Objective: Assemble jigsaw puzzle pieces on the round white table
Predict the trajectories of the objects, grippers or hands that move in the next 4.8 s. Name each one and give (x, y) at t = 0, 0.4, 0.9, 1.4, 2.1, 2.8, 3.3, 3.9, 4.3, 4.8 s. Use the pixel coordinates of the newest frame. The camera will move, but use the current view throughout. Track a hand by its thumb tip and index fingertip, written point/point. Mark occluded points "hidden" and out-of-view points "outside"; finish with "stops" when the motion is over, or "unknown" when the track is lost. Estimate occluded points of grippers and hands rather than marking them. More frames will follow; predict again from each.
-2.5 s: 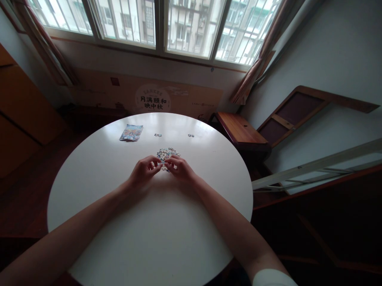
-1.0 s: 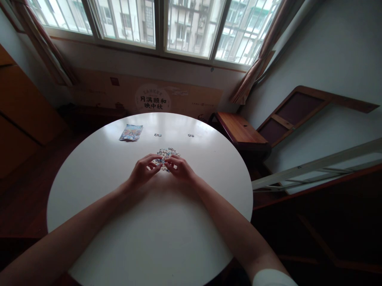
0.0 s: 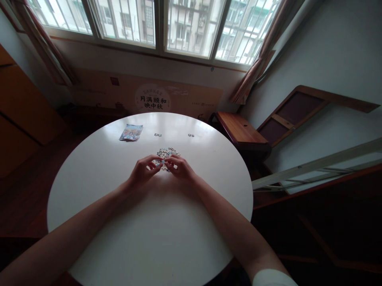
small blue jigsaw piece: (162, 163) (162, 163) (162, 164) hidden hidden hidden hidden hidden hidden (162, 136)
small blue jigsaw piece: (164, 162) (164, 162) (164, 162) hidden hidden hidden hidden hidden hidden (164, 136)
left hand: (162, 165)/(163, 160) (163, 165)/(163, 161) (163, 166)/(164, 162) (155, 158)/(155, 157) (148, 159)/(150, 160) (160, 146)/(161, 143) (160, 144)/(161, 145) (170, 143)/(165, 138) (170, 142)/(164, 136) (156, 137)/(155, 138)
right hand: (166, 164)/(163, 163) (166, 164)/(163, 163) (165, 165)/(163, 164) (191, 150)/(189, 151) (189, 151)/(187, 152) (189, 152)/(187, 149) stops

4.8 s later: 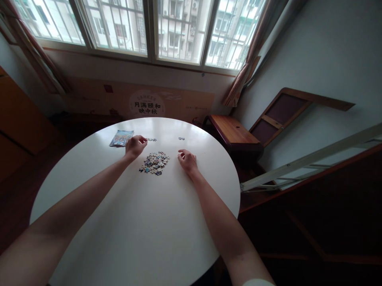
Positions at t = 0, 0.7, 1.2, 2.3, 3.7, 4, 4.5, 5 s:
small multicolored jigsaw piece: hidden hidden hidden (145, 164) (155, 163) stops
small multicolored jigsaw piece: hidden hidden hidden (167, 161) (158, 163) stops
left hand: (147, 142)/(147, 143) (144, 158)/(141, 161) (146, 160)/(144, 163) (147, 161)/(148, 163) (154, 165)/(157, 160) (155, 166)/(158, 162) (156, 168)/(157, 168) (156, 168)/(156, 169)
right hand: (179, 155)/(178, 152) (174, 157)/(173, 159) (171, 159)/(168, 159) (166, 162)/(166, 161) (160, 164)/(158, 162) (159, 166)/(156, 164) (159, 167)/(155, 165) (158, 168)/(158, 167)

